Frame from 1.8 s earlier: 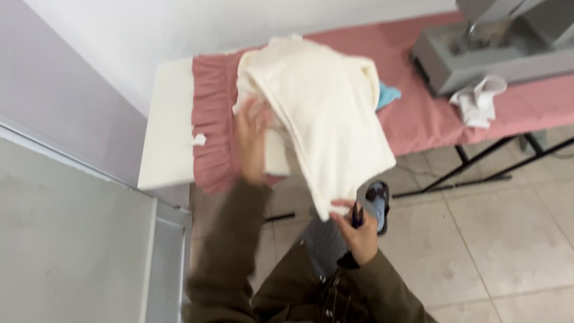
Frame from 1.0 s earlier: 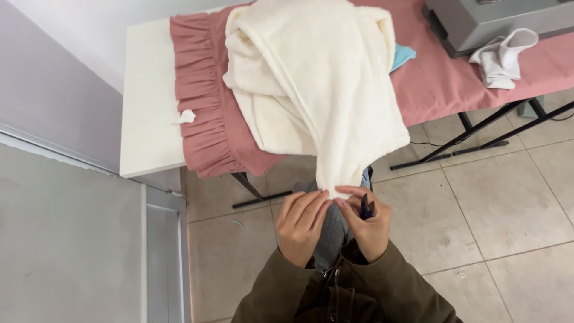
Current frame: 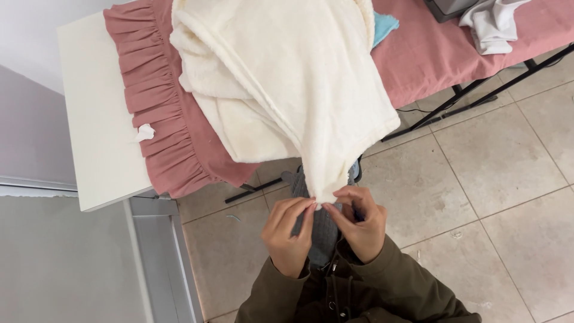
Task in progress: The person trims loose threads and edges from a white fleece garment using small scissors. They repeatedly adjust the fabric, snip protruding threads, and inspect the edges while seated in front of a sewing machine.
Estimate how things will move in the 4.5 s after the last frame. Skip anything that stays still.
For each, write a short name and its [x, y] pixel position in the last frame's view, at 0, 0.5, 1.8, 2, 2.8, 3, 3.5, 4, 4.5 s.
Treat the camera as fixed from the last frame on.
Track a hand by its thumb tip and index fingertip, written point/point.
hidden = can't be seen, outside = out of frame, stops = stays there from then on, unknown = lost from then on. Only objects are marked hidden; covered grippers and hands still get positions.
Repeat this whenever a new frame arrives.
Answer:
small blue-handled scissors: [357, 212] [334, 229] [326, 223] [337, 226] [347, 202] [350, 196] [337, 228] [341, 228] [343, 227]
left hand: [314, 202]/[309, 198] [313, 205]/[310, 200] [315, 210]/[310, 205] [313, 210]/[308, 205] [326, 209]/[313, 201] [320, 207]/[319, 203] [326, 206]/[324, 201] [329, 208]/[328, 201] [329, 209]/[330, 203]
right hand: [328, 206]/[339, 192] [348, 214]/[327, 235] [332, 215]/[320, 233] [338, 215]/[326, 227] [331, 206]/[326, 204] [337, 202]/[329, 199] [343, 217]/[331, 241] [349, 213]/[336, 239] [350, 214]/[339, 238]

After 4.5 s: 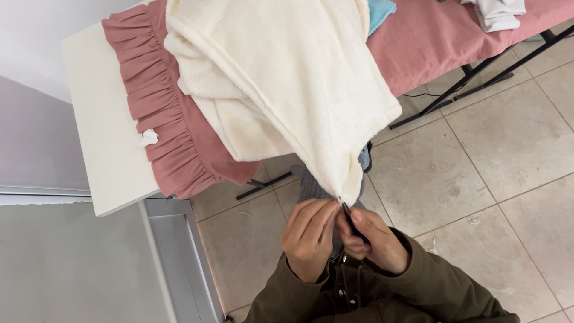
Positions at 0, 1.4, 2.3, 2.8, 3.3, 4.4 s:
small blue-handled scissors: [352, 223] [359, 198] [352, 226] [352, 226] [359, 229] [369, 199]
left hand: [335, 205]/[334, 200] [327, 203]/[322, 200] [337, 208]/[332, 202] [334, 209]/[331, 203] [334, 215]/[329, 209] [330, 205]/[328, 203]
right hand: [358, 209]/[349, 234] [345, 201]/[336, 193] [360, 213]/[347, 237] [359, 210]/[351, 238] [364, 217]/[358, 239] [361, 200]/[352, 194]

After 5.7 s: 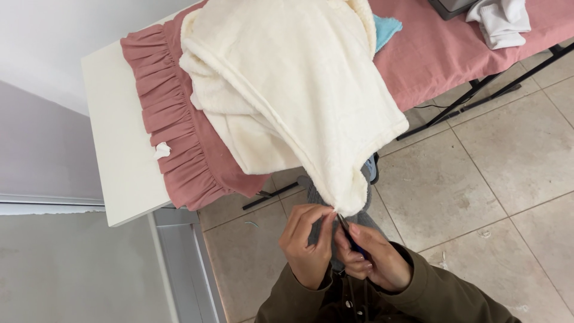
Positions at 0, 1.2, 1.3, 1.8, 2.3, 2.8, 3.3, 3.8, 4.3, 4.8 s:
small blue-handled scissors: [350, 235] [353, 233] [354, 233] [356, 228] [375, 206] [376, 212] [382, 215] [345, 234] [348, 229] [349, 225]
right hand: [355, 222]/[349, 248] [358, 217]/[353, 242] [359, 218]/[354, 243] [362, 218]/[357, 242] [350, 210]/[359, 222] [351, 211]/[359, 229] [384, 206]/[361, 206] [352, 219]/[342, 245] [353, 216]/[346, 242] [354, 211]/[353, 237]

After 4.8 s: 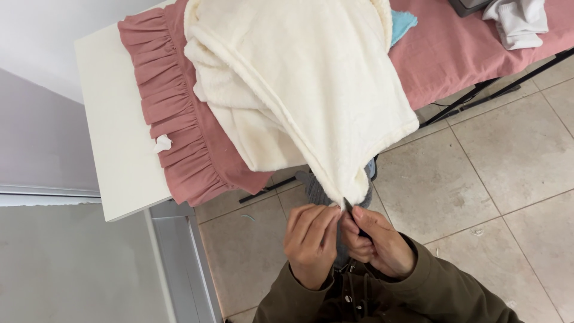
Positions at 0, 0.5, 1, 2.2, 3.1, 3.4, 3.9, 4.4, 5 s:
white fleece garment: [302, 85] [306, 86] [308, 86] [308, 89] [322, 90] [331, 97] [329, 80] [302, 93] [301, 103]
small blue-handled scissors: [356, 220] [359, 223] [358, 216] [369, 197] [389, 187] [405, 196] [371, 209] [356, 208] [342, 247]
left hand: [339, 211]/[336, 207] [334, 214]/[334, 208] [335, 217]/[336, 209] [333, 194]/[316, 182] [331, 180]/[333, 181] [273, 66]/[265, 43] [244, 46]/[255, 37] [319, 218]/[308, 211] [315, 230]/[312, 229]
right hand: [361, 206]/[360, 233] [361, 207]/[361, 233] [362, 200]/[363, 227] [345, 198]/[346, 195] [361, 183]/[375, 200] [374, 204]/[370, 196] [343, 213]/[347, 213] [334, 211]/[338, 215] [353, 236]/[335, 250]

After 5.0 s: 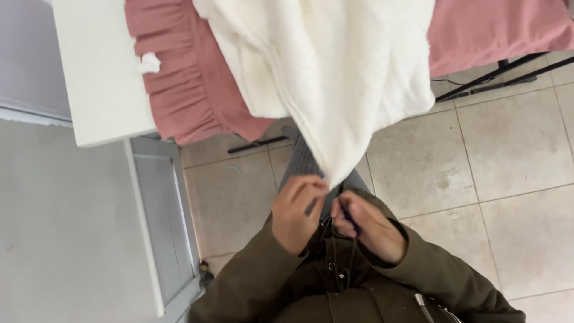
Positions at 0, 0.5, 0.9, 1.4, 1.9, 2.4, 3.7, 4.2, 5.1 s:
white fleece garment: [332, 49] [331, 56] [329, 63] [333, 68] [333, 60] [334, 59] [328, 55] [339, 51] [336, 49]
small blue-handled scissors: [346, 211] [339, 223] [341, 222] [343, 226] [347, 222] [347, 221] [346, 218] [361, 221] [362, 183]
left hand: [322, 190]/[320, 187] [312, 208]/[314, 204] [316, 218]/[315, 213] [318, 226]/[316, 226] [328, 202]/[333, 197] [328, 201]/[339, 201] [332, 202]/[337, 203] [326, 196]/[334, 194] [331, 196]/[313, 189]
right hand: [360, 200]/[338, 213] [345, 209]/[331, 226] [344, 209]/[331, 226] [345, 213]/[333, 230] [351, 208]/[339, 227] [353, 207]/[340, 226] [352, 206]/[345, 226] [367, 210]/[350, 215] [336, 187]/[338, 190]

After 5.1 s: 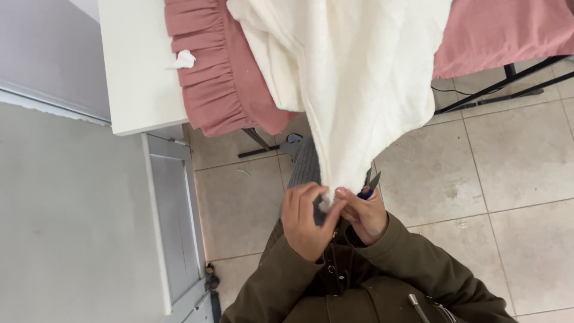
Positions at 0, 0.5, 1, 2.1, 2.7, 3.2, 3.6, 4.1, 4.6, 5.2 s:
small blue-handled scissors: [369, 188] [373, 189] [375, 189] [354, 218] [354, 217] [352, 220] [353, 222] [356, 219] [383, 207] [368, 202]
left hand: [340, 199]/[322, 192] [327, 192]/[325, 190] [331, 196]/[329, 193] [337, 203]/[335, 197] stops
right hand: [342, 191]/[344, 193] [349, 188]/[352, 198] [345, 194]/[347, 195] [345, 226]/[341, 217] [355, 223]/[350, 228] [350, 226]/[344, 233] [351, 229]/[345, 236] [354, 226]/[348, 234] [363, 215]/[365, 200] [352, 204]/[354, 203]

